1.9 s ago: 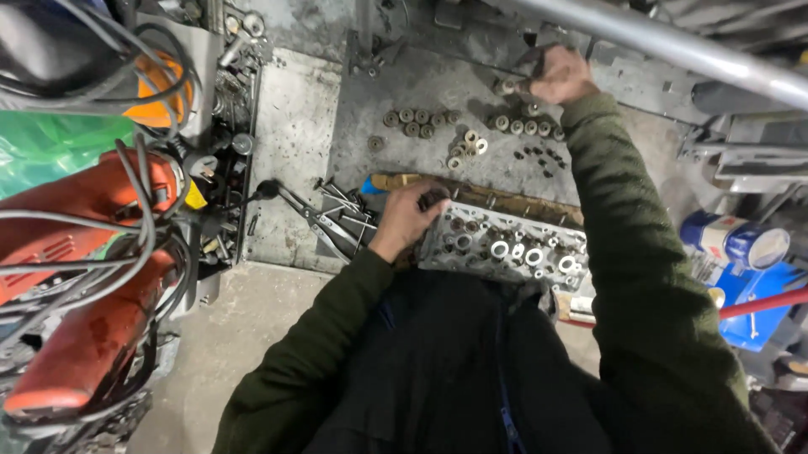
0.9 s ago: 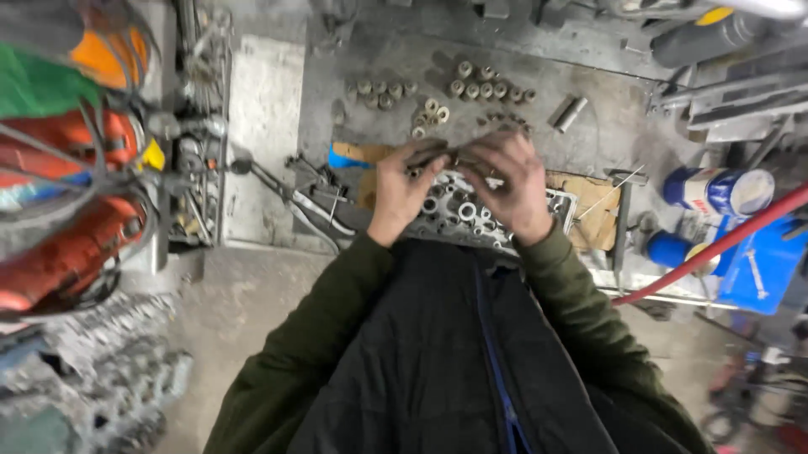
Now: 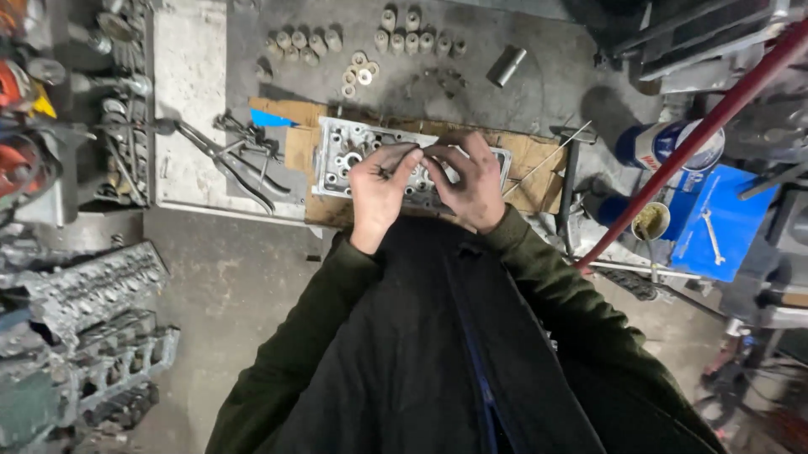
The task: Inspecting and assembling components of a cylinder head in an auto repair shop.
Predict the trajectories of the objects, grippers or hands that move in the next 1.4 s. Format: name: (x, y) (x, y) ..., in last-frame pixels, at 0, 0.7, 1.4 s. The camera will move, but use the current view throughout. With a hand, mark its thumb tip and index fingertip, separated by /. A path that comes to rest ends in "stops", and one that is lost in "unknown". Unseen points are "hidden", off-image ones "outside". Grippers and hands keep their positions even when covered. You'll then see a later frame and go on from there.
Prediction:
valve spring with retainer: (391, 166) (387, 233) (398, 209)
left hand: (416, 153)/(411, 144) (395, 217)/(390, 207) (406, 191)/(404, 183)
right hand: (428, 163)/(430, 149) (450, 25)/(443, 17) (453, 26)/(446, 14)

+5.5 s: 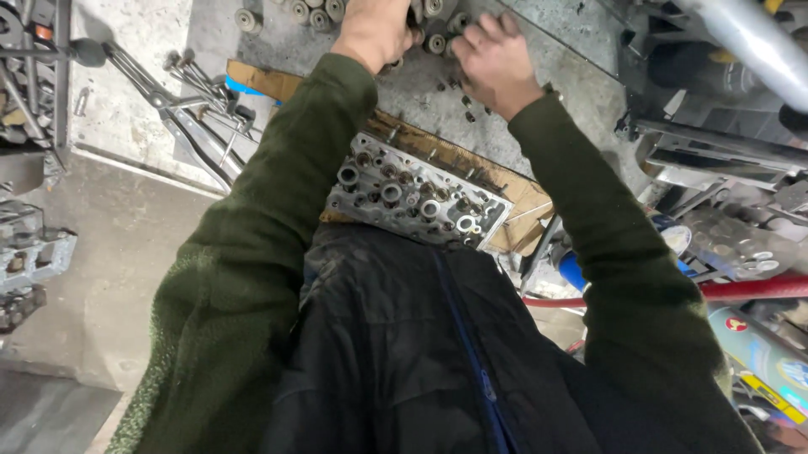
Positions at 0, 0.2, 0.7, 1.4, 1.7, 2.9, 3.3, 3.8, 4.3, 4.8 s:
valve spring with retainer: (412, 18) (396, 29) (336, 171) (331, 269) (356, 284) (454, 245) (441, 217) (471, 86) hidden hidden
left hand: (416, 30)/outside (406, 48)/(399, 15) (360, 165)/(352, 156) (351, 265)/(344, 255) (374, 279)/(365, 268) (473, 247)/(472, 226) (462, 212)/(459, 204) (476, 97)/(484, 77) (471, 76)/(474, 76) (478, 80)/(476, 79)
right hand: (463, 71)/(466, 57) (464, 79)/(467, 66) (475, 139)/(477, 129) (459, 228)/(456, 214) (463, 229)/(460, 218) (478, 235)/(489, 223) (468, 229)/(472, 224) (509, 106)/(513, 98) (500, 100)/(505, 90) (500, 95)/(505, 87)

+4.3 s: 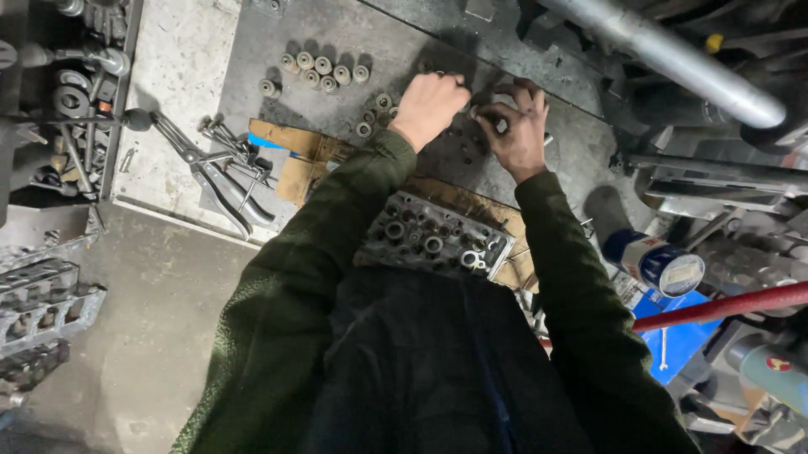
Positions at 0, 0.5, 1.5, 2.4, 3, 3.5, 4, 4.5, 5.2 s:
left hand: (451, 102)/(454, 102) (457, 105)/(455, 104) (448, 103)/(456, 97) (383, 84)/(378, 70) (354, 214)/(320, 170) (354, 215)/(322, 168) (360, 212)/(328, 167) stops
right hand: (479, 120)/(482, 111) (479, 117)/(483, 109) (567, 148)/(585, 129) (581, 168)/(614, 145) (442, 79)/(463, 72) (442, 67)/(454, 64) (407, 93)/(415, 78) (408, 89)/(414, 71) (399, 92)/(397, 80)

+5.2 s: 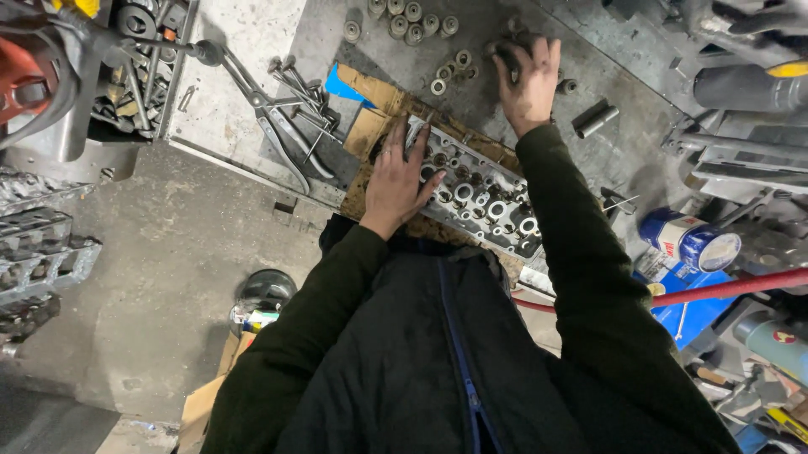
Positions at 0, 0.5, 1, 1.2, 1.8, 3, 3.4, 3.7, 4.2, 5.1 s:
left hand: (444, 172)/(423, 124) (446, 173)/(425, 124) (448, 170)/(428, 123) (448, 170)/(427, 123) (448, 171)/(428, 125) (450, 167)/(425, 121) (451, 168)/(429, 121) (450, 170)/(427, 123) (542, 173)/(536, 150) (443, 175)/(430, 130)
right hand: (503, 58)/(507, 45) (511, 56)/(511, 47) (506, 63)/(508, 52) (505, 63)/(506, 53) (510, 61)/(510, 50) (462, 100)/(468, 83) (462, 92)/(462, 75) (470, 91)/(479, 85) (545, 164)/(549, 155) (561, 83)/(570, 78)

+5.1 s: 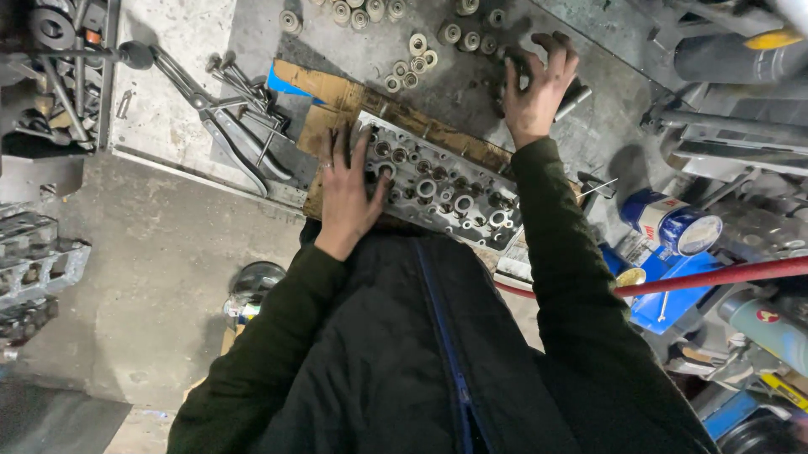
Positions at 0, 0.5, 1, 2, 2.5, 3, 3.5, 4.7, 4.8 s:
aluminium cylinder head: (442, 189) (442, 189) (442, 189) (427, 204) (431, 250) (431, 244) (422, 240) (425, 250) (425, 250)
left hand: (386, 173)/(365, 127) (392, 170)/(367, 126) (394, 154)/(375, 119) (376, 128)/(374, 113) (361, 219)/(375, 205) (366, 227)/(376, 213) (358, 229)/(367, 215) (349, 233)/(357, 222) (348, 234)/(355, 223)
right hand: (511, 63)/(518, 57) (511, 71)/(511, 58) (539, 126)/(557, 106) (512, 223)/(517, 210) (500, 293)/(515, 274) (505, 286)/(514, 277) (414, 178)/(408, 156) (499, 46)/(506, 39) (494, 49)/(502, 38)

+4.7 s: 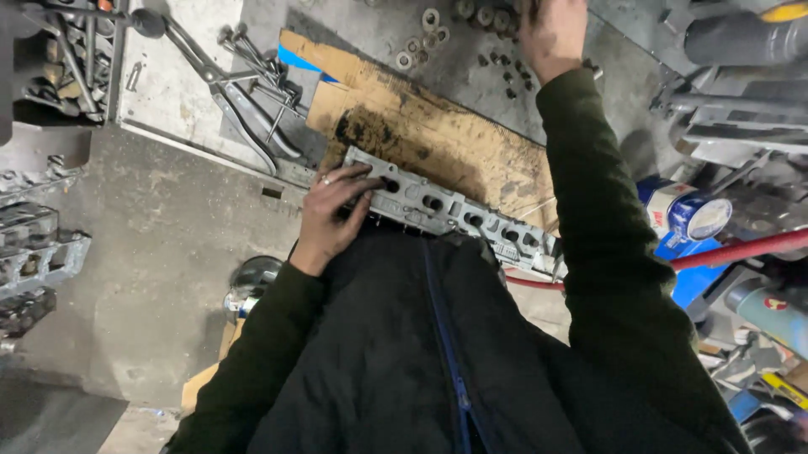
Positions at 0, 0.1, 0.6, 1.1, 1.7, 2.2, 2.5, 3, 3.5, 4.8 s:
aluminium cylinder head: (448, 212) (447, 211) (439, 209) (445, 215) (453, 220) (466, 219) (497, 214) (476, 182) (481, 181) (476, 176)
left hand: (369, 192)/(378, 180) (369, 193)/(376, 180) (368, 192)/(375, 179) (370, 191)/(375, 179) (383, 147)/(356, 126) (406, 170)/(351, 188) (445, 156)/(381, 177) (396, 166)/(377, 132) (401, 167)/(402, 133) (400, 161)/(405, 140)
right hand: outside (517, 3)/outside (513, 4)/outside (574, 26)/(577, 5) (550, 220)/(534, 214) (539, 235)/(523, 241) (573, 232)/(560, 239) (506, 251)/(536, 214) (523, 242)/(539, 213) (516, 218)/(527, 206)

